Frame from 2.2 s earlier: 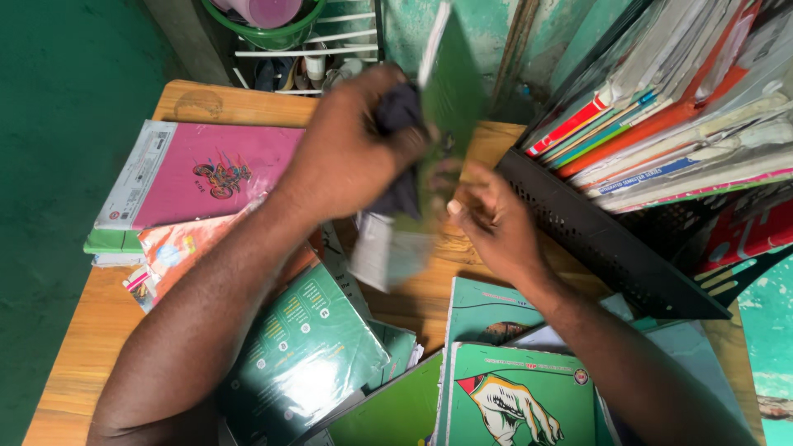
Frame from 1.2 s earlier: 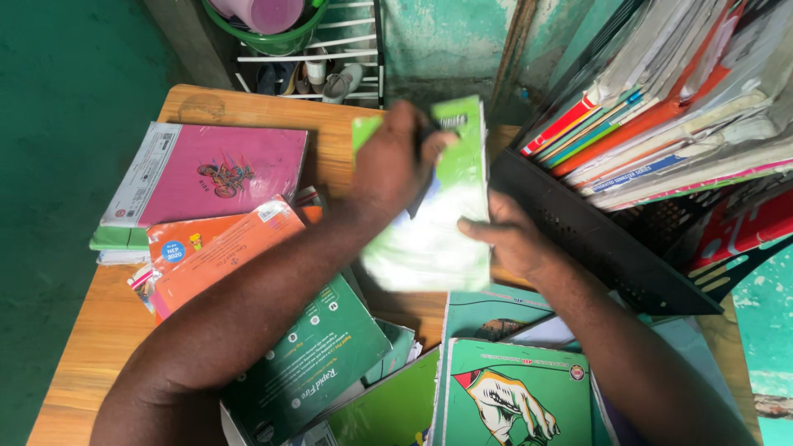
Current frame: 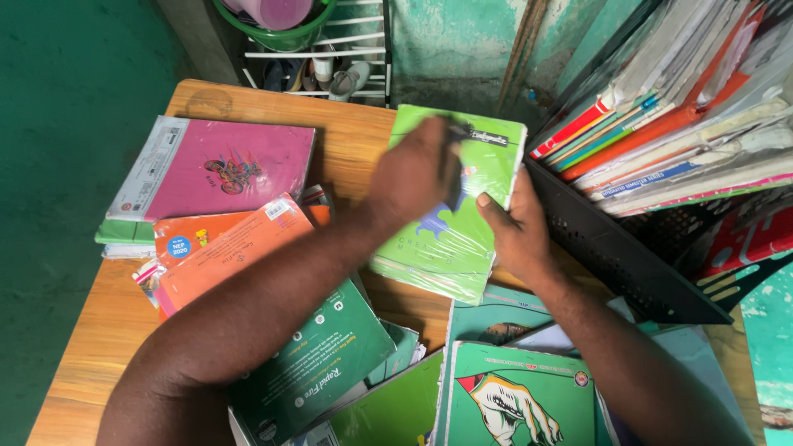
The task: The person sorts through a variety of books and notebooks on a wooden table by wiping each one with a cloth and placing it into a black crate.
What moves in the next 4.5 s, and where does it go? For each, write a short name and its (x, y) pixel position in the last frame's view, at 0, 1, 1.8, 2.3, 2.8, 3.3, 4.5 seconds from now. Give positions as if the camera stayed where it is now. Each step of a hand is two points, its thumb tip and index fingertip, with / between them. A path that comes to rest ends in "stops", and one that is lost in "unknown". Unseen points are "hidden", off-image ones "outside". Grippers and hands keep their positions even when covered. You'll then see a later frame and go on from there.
lime green notebook: (449, 202) (458, 144) (477, 133) (478, 136) (479, 140) (453, 149) (421, 174)
dark wiping cloth: (454, 161) (405, 100) (441, 244) (453, 247) (413, 125) (380, 61) (491, 175)
left hand: (453, 151)/(444, 132) (402, 87)/(380, 54) (449, 242)/(466, 221) (459, 256)/(469, 230) (409, 132)/(412, 105) (378, 67)/(363, 49) (475, 211)/(501, 185)
right hand: (481, 200)/(486, 162) (475, 202)/(469, 179) (505, 188)/(486, 182) (500, 186)/(482, 169) (509, 182)/(494, 158) (524, 182)/(495, 161) (473, 226)/(461, 218)

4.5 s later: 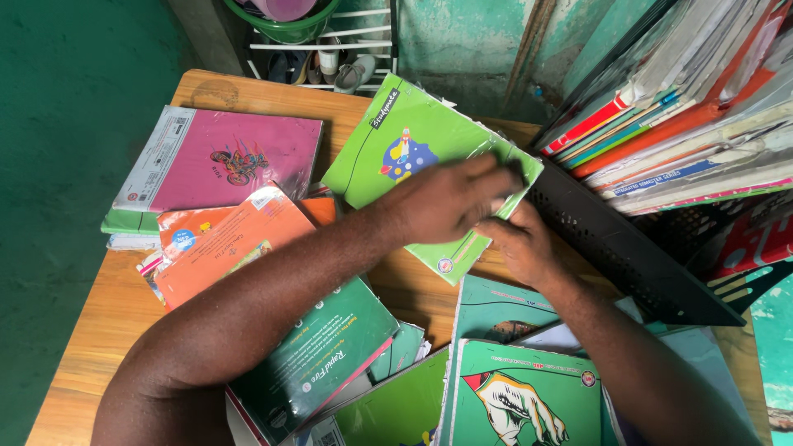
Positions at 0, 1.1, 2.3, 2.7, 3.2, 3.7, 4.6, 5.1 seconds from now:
lime green notebook: (430, 173) (457, 166) (487, 148) (492, 158) (467, 174) (540, 176) (603, 129) (722, 187)
dark wiping cloth: (502, 176) (452, 212) (462, 215) (440, 176) (452, 201) (464, 229) (478, 204) (478, 204)
left hand: (485, 211)/(512, 186) (468, 224)/(480, 197) (470, 201)/(480, 171) (445, 178)/(455, 154) (480, 273)/(491, 261) (461, 234)/(466, 203) (474, 144)/(479, 147) (661, 240)/(680, 210)
right hand: (481, 226)/(469, 218) (536, 184)/(504, 183) (502, 189)/(496, 179) (534, 190)/(523, 173) (516, 190)/(507, 170) (585, 193)/(573, 170) (686, 219)/(651, 203) outside

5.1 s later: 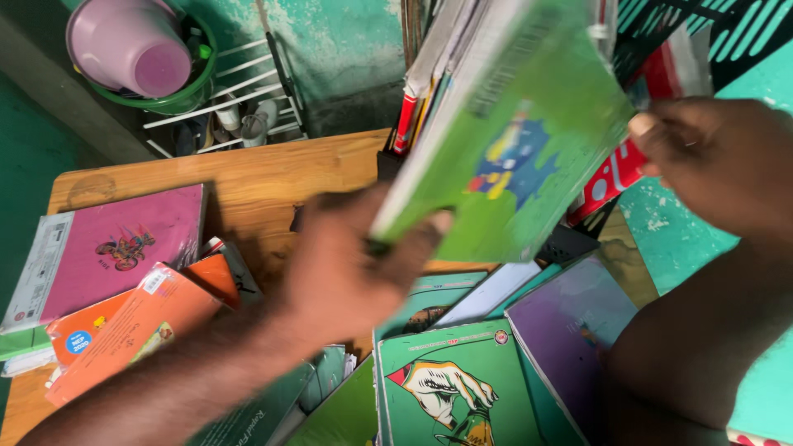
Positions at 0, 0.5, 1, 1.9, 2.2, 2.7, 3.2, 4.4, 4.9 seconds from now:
lime green notebook: (514, 149) (694, 77) (692, 114) (576, 181) stops
dark wiping cloth: (299, 218) (299, 218) (299, 218) (299, 218) (299, 218) (299, 218) hidden (338, 187) (326, 174)
purple tennis notebook: (576, 341) (576, 341) (576, 341) (576, 341) (570, 338) (533, 349) (331, 238) (357, 236) (358, 246)
left hand: (441, 220)/(450, 190) (642, 163)/(642, 139) (689, 189)/(676, 136) (564, 315)/(537, 277) (548, 316)/(526, 274) (514, 276)/(514, 264) (249, 156)/(270, 150) (362, 213)/(327, 160) (328, 206)/(321, 159)
right hand: (638, 126)/(645, 122) (747, 77)/(754, 79) (777, 77)/(765, 69) (781, 71)/(785, 66) (765, 55)/(749, 60) (498, 199)/(503, 172) (391, 229)/(377, 216) (372, 224)/(361, 207) (370, 236)/(357, 213)

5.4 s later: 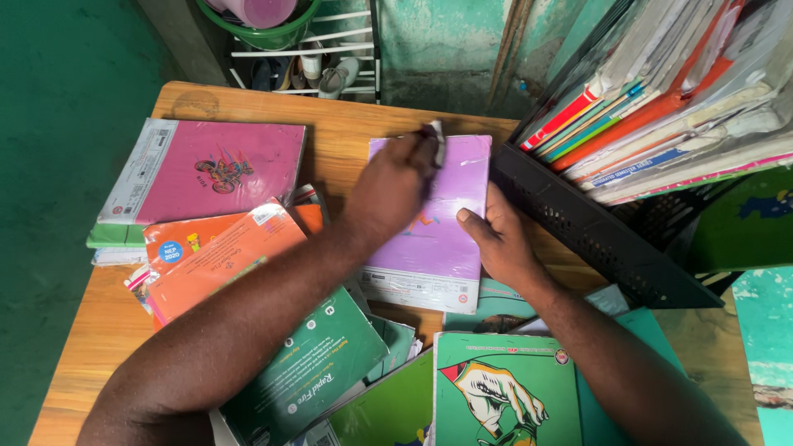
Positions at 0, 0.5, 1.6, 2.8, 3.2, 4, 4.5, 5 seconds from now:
dark wiping cloth: (429, 146) (418, 148) (444, 218) (388, 232) (411, 147) (494, 167) (468, 127) (482, 190)
purple tennis notebook: (425, 223) (436, 206) (422, 200) (436, 183) (431, 192) (421, 187) (409, 207) (433, 173)
left hand: (425, 181)/(437, 142) (427, 167)/(425, 144) (443, 241)/(459, 224) (391, 242)/(401, 224) (410, 177)/(423, 147) (464, 212)/(505, 188) (471, 179)/(465, 160) (474, 244)/(476, 209)
right hand: (464, 215)/(457, 186) (474, 206)/(470, 178) (469, 213)/(455, 186) (469, 219)/(464, 183) (463, 224)/(456, 188) (455, 234)/(453, 212) (456, 236)/(460, 187) (480, 220)/(472, 193)

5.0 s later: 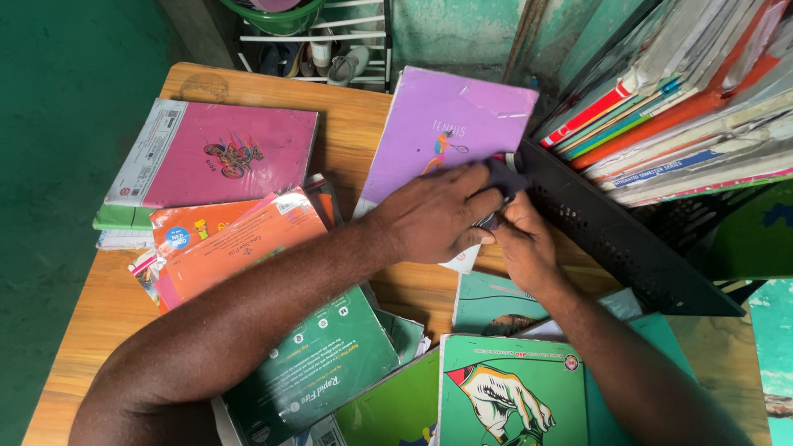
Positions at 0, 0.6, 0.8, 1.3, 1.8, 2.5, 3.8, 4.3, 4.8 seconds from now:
dark wiping cloth: (499, 186) (405, 118) (408, 166) (365, 93) (475, 253) (458, 141) (399, 78) (490, 217) (485, 246)
purple tennis notebook: (446, 167) (467, 151) (494, 137) (434, 53) (471, 167) (457, 231) (453, 168) (481, 148) (481, 132)
left hand: (487, 242)/(490, 205) (407, 105)/(390, 89) (413, 119)/(394, 115) (383, 88)/(356, 61) (502, 242)/(497, 206) (457, 169)/(463, 132) (389, 100)/(379, 59) (462, 246)/(485, 234) (468, 263)/(483, 257)
right hand: (492, 217)/(485, 189) (503, 199)/(504, 150) (515, 195)/(526, 146) (474, 206)/(481, 184) (547, 208)/(500, 188) (472, 230)/(462, 215) (472, 219)/(469, 189) (518, 189)/(502, 184) (513, 189)/(495, 186)

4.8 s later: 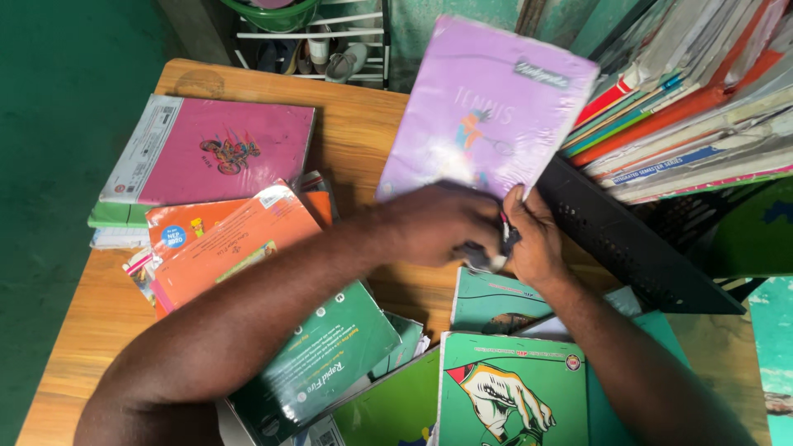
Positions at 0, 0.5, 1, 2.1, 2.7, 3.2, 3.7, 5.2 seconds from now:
dark wiping cloth: (489, 244) (424, 129) (503, 134) (408, 207) (440, 148) (504, 201) (491, 233) (400, 252)
purple tennis notebook: (486, 130) (503, 136) (453, 174) (541, 134) (523, 145) (509, 140) (491, 155) (546, 138)
left hand: (471, 261)/(487, 255) (404, 160)/(421, 135) (479, 198)/(522, 155) (423, 165)/(416, 162) (423, 147)/(425, 103) (481, 253)/(506, 217) (471, 256)/(488, 246) (409, 257)/(396, 236)
right hand: (518, 187)/(499, 184) (527, 189)/(510, 165) (481, 218)/(473, 205) (535, 203)/(545, 168) (522, 204)/(525, 167) (537, 199)/(534, 168) (542, 204)/(518, 191) (555, 214)/(568, 164)

